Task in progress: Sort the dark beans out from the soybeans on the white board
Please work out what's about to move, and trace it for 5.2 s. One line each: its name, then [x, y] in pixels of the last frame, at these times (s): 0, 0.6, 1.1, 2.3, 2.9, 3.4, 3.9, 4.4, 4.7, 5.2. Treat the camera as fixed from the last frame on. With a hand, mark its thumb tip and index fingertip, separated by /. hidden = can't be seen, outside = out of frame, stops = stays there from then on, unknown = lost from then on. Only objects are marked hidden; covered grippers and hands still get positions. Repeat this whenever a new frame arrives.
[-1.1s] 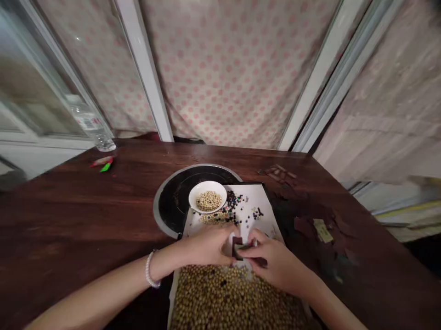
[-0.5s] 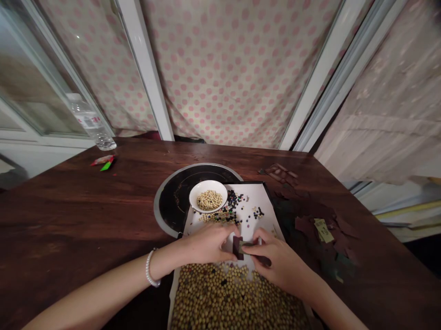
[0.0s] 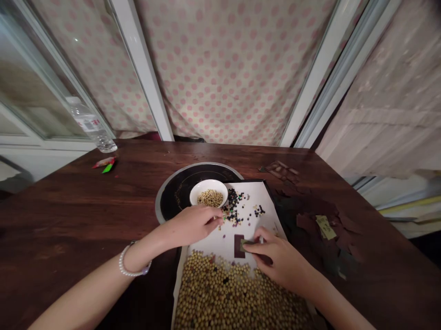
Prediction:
left hand: [222, 222]/[219, 231] [218, 226]/[217, 234] [221, 236]/[225, 240] [237, 251]/[238, 240] [237, 258]/[236, 235] [235, 257]/[239, 236] [236, 259]/[241, 238] stops
right hand: [259, 257]/[241, 251] [259, 258]/[242, 251] [258, 255]/[241, 249] [259, 248]/[246, 237] [252, 251]/[238, 244] [254, 253]/[239, 246] [258, 260]/[240, 254] [258, 261]/[242, 258] [251, 258]/[238, 254] [253, 257]/[240, 256]

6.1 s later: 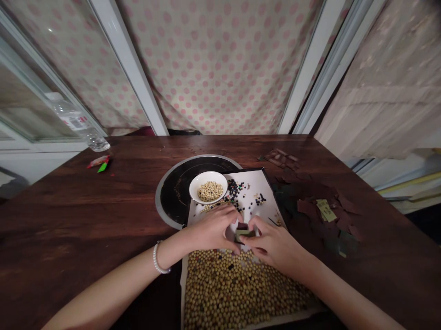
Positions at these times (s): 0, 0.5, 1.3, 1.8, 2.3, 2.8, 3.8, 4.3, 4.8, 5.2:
green-backed sandpaper strip: [243, 234] [246, 229] [249, 228] [251, 228] [251, 229] [248, 228] [247, 229] [255, 215] stops
left hand: [238, 248]/[242, 227] [239, 249]/[240, 227] [240, 248]/[241, 226] [242, 238]/[242, 231] [241, 238]/[244, 238] [222, 192]/[224, 188] [215, 243]/[219, 250] [240, 232]/[243, 235] [237, 231]/[242, 231] [239, 231]/[248, 206]
right hand: [253, 245]/[240, 246] [254, 243]/[242, 241] [258, 238]/[244, 235] [256, 239]/[245, 238] [257, 239]/[245, 239] [256, 240]/[244, 238] [257, 240]/[243, 237] [264, 224]/[251, 215] [264, 224]/[252, 216] [265, 225]/[253, 212]

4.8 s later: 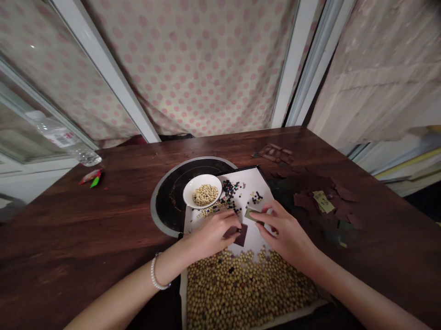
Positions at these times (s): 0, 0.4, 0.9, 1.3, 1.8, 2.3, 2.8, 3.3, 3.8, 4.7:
green-backed sandpaper strip: [253, 214] [254, 215] [242, 231] [242, 234] [245, 230] [245, 229] [241, 234] stops
left hand: [235, 234]/[241, 233] [237, 233]/[244, 207] [241, 251]/[249, 205] [240, 248]/[249, 214] [239, 249]/[251, 219] [239, 249]/[251, 217] [240, 248]/[252, 218] [240, 248]/[252, 219] [241, 249]/[252, 220] [240, 248]/[251, 223]
right hand: [262, 224]/[249, 217] [263, 224]/[250, 213] [251, 240]/[237, 235] [250, 243]/[237, 239] [252, 242]/[238, 236] [252, 241]/[240, 235] [251, 242]/[239, 239] stops

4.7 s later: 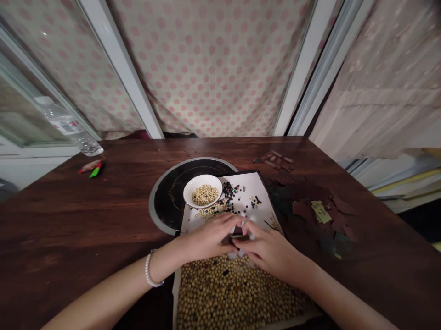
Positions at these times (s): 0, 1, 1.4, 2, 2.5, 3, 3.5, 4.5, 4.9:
green-backed sandpaper strip: [238, 237] [244, 233] [245, 234] [247, 233] [247, 233] [247, 232] [245, 234] [245, 236] [250, 221]
left hand: [236, 250]/[249, 226] [235, 245]/[246, 226] [235, 234]/[241, 239] [236, 234]/[239, 231] [236, 232]/[236, 235] [199, 195]/[201, 198] [200, 230]/[197, 234] [193, 265]/[202, 274] [233, 242]/[238, 245]
right hand: [248, 248]/[235, 243] [255, 243]/[241, 239] [257, 244]/[239, 238] [257, 243]/[244, 238] [255, 242]/[244, 238] [256, 242]/[243, 238] [256, 245]/[243, 241] [256, 246]/[242, 241] [259, 232]/[246, 224]

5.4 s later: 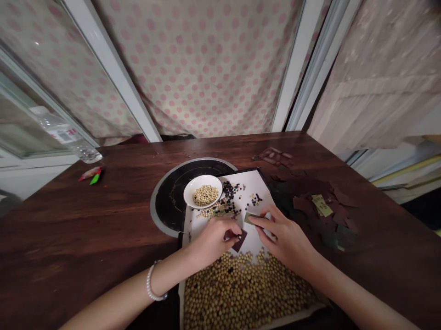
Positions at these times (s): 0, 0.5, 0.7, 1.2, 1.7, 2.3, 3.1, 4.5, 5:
green-backed sandpaper strip: [252, 218] [251, 220] [252, 220] [252, 223] [252, 223] hidden hidden [242, 234] [238, 233]
left hand: [235, 239]/[242, 240] [238, 240]/[242, 236] [239, 232]/[242, 231] [231, 244]/[247, 228] [232, 251]/[245, 232] [235, 248]/[240, 229] [237, 248]/[237, 231] [234, 248]/[239, 228] [235, 245]/[239, 229]
right hand: [261, 228]/[248, 221] [261, 229]/[249, 222] [261, 229]/[249, 222] [259, 244]/[253, 248] [257, 250]/[253, 256] [252, 234]/[252, 239] [243, 232]/[240, 235] [258, 243]/[243, 238] [254, 244]/[232, 240]

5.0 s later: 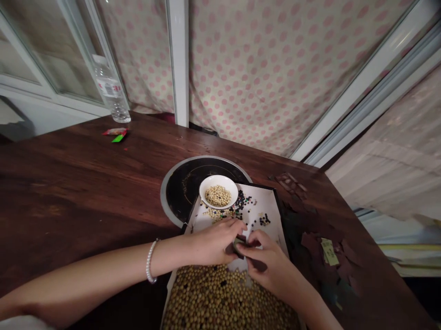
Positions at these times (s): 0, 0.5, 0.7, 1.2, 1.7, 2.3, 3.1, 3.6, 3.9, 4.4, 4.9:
right hand: [254, 262]/[234, 250] [254, 261]/[236, 247] [255, 260]/[236, 246] [254, 256]/[240, 242] [255, 254]/[241, 243] [255, 254]/[241, 245] [251, 259]/[238, 250] [252, 259]/[239, 250] [251, 259]/[238, 251] [252, 260]/[239, 256] [254, 261]/[238, 252]

